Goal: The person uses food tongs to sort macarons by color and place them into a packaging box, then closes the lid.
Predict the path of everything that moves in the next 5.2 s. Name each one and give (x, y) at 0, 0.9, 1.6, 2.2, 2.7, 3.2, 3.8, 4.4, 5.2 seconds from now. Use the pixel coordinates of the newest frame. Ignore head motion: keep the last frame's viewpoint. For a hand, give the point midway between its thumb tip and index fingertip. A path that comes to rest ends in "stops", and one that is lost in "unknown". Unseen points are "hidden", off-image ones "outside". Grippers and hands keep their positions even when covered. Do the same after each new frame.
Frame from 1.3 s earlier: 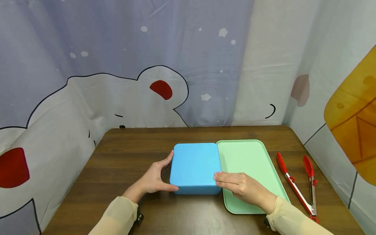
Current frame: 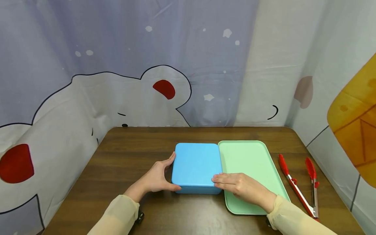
left hand: (177, 168) (177, 169) (176, 171) (177, 171) (177, 171) (177, 171) (183, 154) (191, 156) (190, 152)
right hand: (218, 182) (216, 182) (215, 183) (218, 182) (218, 184) (217, 184) (212, 162) (204, 158) (204, 154)

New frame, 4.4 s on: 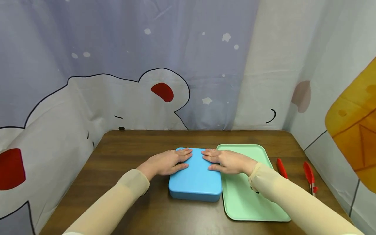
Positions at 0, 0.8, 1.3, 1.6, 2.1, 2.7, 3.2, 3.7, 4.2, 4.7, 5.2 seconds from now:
left hand: (189, 160) (189, 156) (189, 154) (189, 155) (188, 181) (189, 183) (188, 186) (189, 182) (189, 157) stops
right hand: (203, 162) (203, 158) (205, 156) (205, 157) (204, 189) (205, 189) (210, 190) (209, 185) (203, 159) stops

